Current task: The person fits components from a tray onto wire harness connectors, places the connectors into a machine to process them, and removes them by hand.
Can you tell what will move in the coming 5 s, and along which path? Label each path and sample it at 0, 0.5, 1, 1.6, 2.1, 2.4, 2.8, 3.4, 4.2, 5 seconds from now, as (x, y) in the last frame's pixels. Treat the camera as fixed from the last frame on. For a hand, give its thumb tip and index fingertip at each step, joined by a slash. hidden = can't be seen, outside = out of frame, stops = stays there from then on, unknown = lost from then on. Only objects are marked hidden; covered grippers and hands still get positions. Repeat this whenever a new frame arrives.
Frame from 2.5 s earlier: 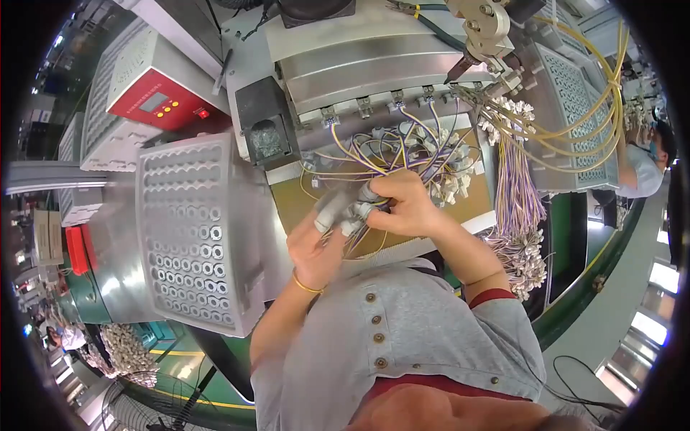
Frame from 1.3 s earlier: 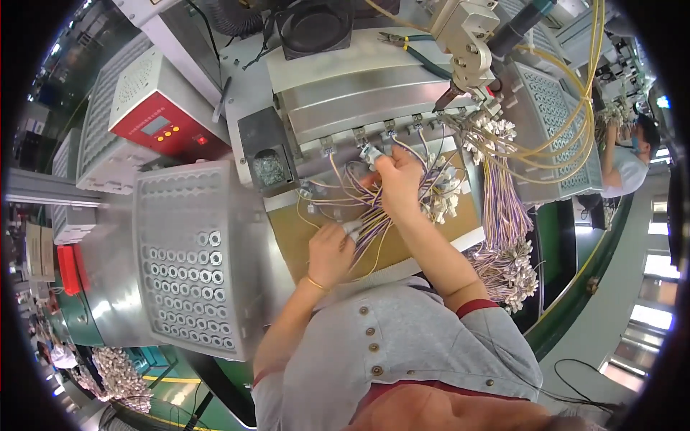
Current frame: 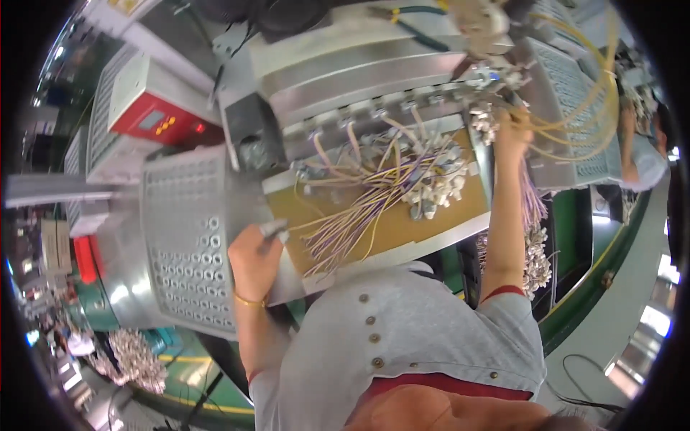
purple and yellow wire harness: hidden (328, 215) (317, 206) (328, 219) (327, 220) (336, 203) (358, 185) (395, 147) (392, 131) (386, 129)
round metal component: hidden (210, 219) (219, 217) (314, 222) (315, 216) (330, 198) (349, 176) (388, 130) (384, 115) hidden
left hand: (281, 237)/(280, 222) (220, 219)/(210, 209) (221, 222)/(212, 204) (313, 234)/(303, 205) (306, 222)/(308, 209) (328, 212)/(327, 187) (374, 235)/(366, 213) (303, 236)/(307, 225) (286, 233)/(289, 216) (185, 231)/(173, 227)
right hand: (504, 112)/(506, 105) (332, 222)/(326, 211) (323, 209)/(322, 204) (333, 221)/(342, 214) (328, 228)/(327, 220) (342, 206)/(345, 200) (360, 188)/(367, 178) (400, 139)/(400, 144) (393, 122)/(385, 121) (350, 207)/(346, 207)

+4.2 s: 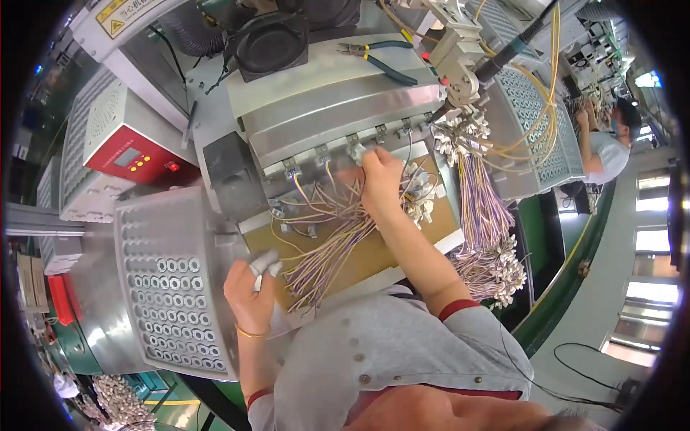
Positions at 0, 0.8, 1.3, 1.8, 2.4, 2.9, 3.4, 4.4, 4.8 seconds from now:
purple and yellow wire harness: hidden (329, 242) (316, 242) (322, 249) (326, 246) (385, 184) (396, 174) hidden hidden
purple and yellow wire harness: hidden hidden hidden hidden hidden hidden hidden (316, 274) (337, 261)
round metal component: hidden (163, 269) (287, 254) (308, 255) (317, 245) (382, 174) (392, 163) hidden hidden
left hand: (270, 272)/(272, 255) (164, 273)/(152, 270) (290, 264)/(279, 239) (309, 267)/(298, 240) (316, 256)/(315, 229) (341, 256)/(341, 245) (345, 248)/(342, 246) (298, 284)/(295, 265) (173, 270)/(161, 269)
right hand: (364, 157)/(356, 156) (330, 242)/(327, 242) (316, 247)/(319, 242) (323, 250)/(330, 246) (330, 254)/(327, 245) (387, 181)/(385, 174) (396, 173)/(392, 169) (326, 270)/(321, 261) (338, 265)/(332, 262)

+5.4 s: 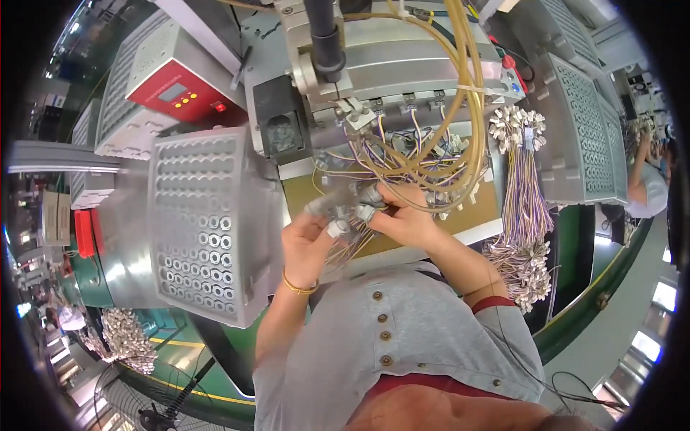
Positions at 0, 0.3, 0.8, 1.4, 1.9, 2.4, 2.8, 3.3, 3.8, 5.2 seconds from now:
purple and yellow wire harness: (365, 206) (368, 215) (377, 206) (464, 132) hidden hidden hidden hidden hidden hidden
purple and yellow wire harness: hidden hidden hidden hidden hidden (326, 237) (346, 232) (354, 210) (356, 217) (486, 123)
round metal component: (340, 213) (352, 219) (370, 202) (465, 120) hidden hidden hidden hidden hidden hidden
round metal component: hidden hidden hidden hidden hidden hidden (210, 213) (324, 215) (342, 219) hidden
left hand: (341, 223)/(336, 195) (351, 229)/(345, 199) (365, 209)/(372, 188) (380, 229)/(382, 222) (305, 235)/(309, 224) (305, 240)/(304, 224) (203, 207)/(192, 199) (326, 224)/(319, 198) (342, 227)/(337, 202) (315, 240)/(324, 229)
right hand: (363, 212)/(371, 205) (371, 217)/(387, 213) (383, 212)/(382, 204) (473, 122)/(467, 119) (484, 125)/(482, 133) (344, 244)/(352, 241) (354, 238)/(356, 236) (353, 215)/(361, 212) (362, 220)/(369, 216) (496, 111)/(488, 107)

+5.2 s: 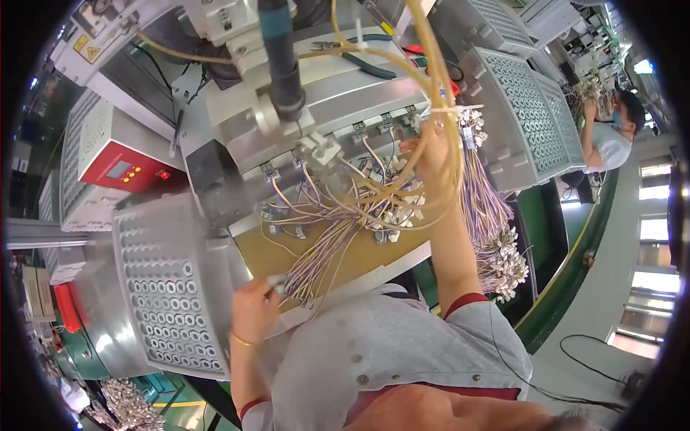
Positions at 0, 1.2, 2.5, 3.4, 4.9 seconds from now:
purple and yellow wire harness: hidden (280, 250) (288, 265) (300, 198) (275, 195)
round metal component: hidden hidden (278, 264) (292, 184) hidden
left hand: (276, 289)/(281, 277) (152, 282)/(139, 270) (283, 275)/(270, 256) (314, 260)/(312, 259) (272, 279)/(267, 263)
right hand: (424, 123)/(415, 121) (284, 255)/(270, 245) (297, 267)/(305, 260) (301, 189)/(306, 194) (292, 264)/(285, 258)

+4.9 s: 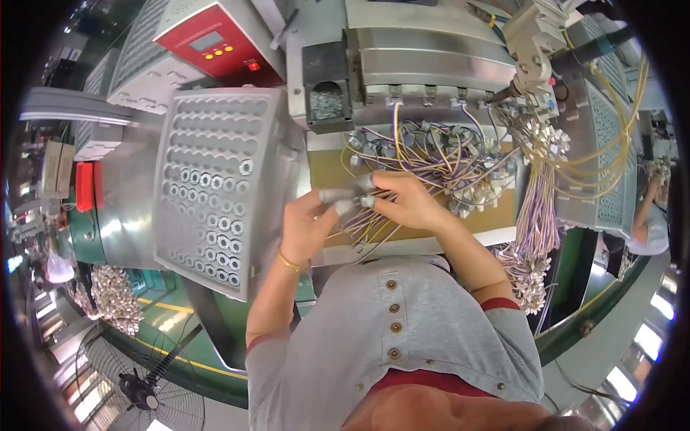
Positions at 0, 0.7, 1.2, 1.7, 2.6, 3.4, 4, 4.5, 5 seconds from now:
purple and yellow wire harness: (363, 198) (384, 190) (391, 187) (391, 195) (436, 134) (436, 120) stops
purple and yellow wire harness: hidden hidden hidden hidden hidden (368, 201) (402, 192) (401, 182) (401, 190)
round metal component: hidden (235, 174) (362, 187) (377, 188) (432, 118) hidden hidden hidden hidden
round metal component: hidden hidden hidden hidden hidden hidden (176, 173) (283, 179) (381, 193)
left hand: (343, 207)/(346, 188) (242, 170)/(230, 160) (363, 198)/(358, 169) (370, 200)/(373, 182) (371, 201)/(379, 189) (338, 208)/(346, 197) (179, 172)/(168, 175) (282, 182)/(279, 159) (378, 204)/(376, 176)
right hand: (372, 200)/(367, 191) (383, 196)/(383, 188) (387, 192)/(393, 187) (386, 205)/(389, 194) (438, 124)/(435, 126) (376, 205)/(376, 197) (401, 200)/(410, 196) (401, 189)/(415, 189) (399, 194)/(405, 192)

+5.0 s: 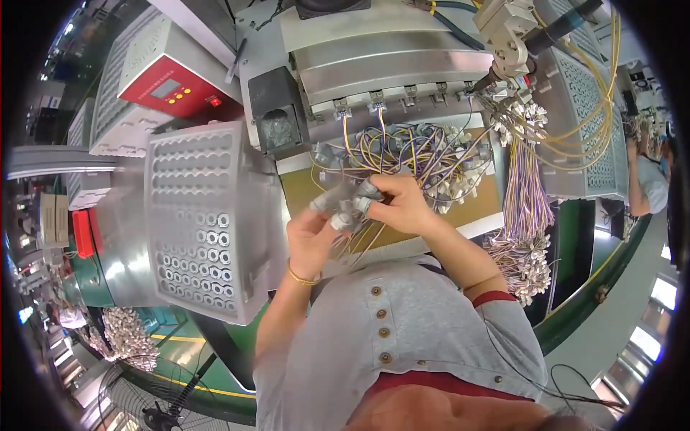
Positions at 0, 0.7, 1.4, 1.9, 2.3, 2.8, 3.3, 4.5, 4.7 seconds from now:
purple and yellow wire harness: (362, 200) (365, 207) (409, 159) (418, 129) (415, 118) stops
purple and yellow wire harness: hidden hidden hidden hidden hidden (374, 199) (369, 192) (374, 200) (452, 135)
round metal component: (346, 206) (357, 203) (405, 153) (413, 115) hidden hidden hidden hidden hidden
round metal component: hidden hidden hidden hidden hidden (159, 211) (175, 222) (366, 193) (448, 123)
left hand: (344, 217)/(339, 190) (348, 211)/(350, 195) (370, 216)/(370, 193) (342, 226)/(349, 217) (316, 231)/(322, 217) (176, 213)/(165, 211) (186, 215)/(177, 207) (361, 200)/(366, 177) (383, 225)/(382, 211)
right hand: (364, 203)/(370, 200) (371, 210)/(381, 205) (411, 160)/(402, 151) (423, 115)/(415, 116) (424, 131)/(428, 132) (376, 208)/(388, 204) (371, 200)/(384, 197) (375, 203)/(375, 197) (449, 126)/(447, 124)

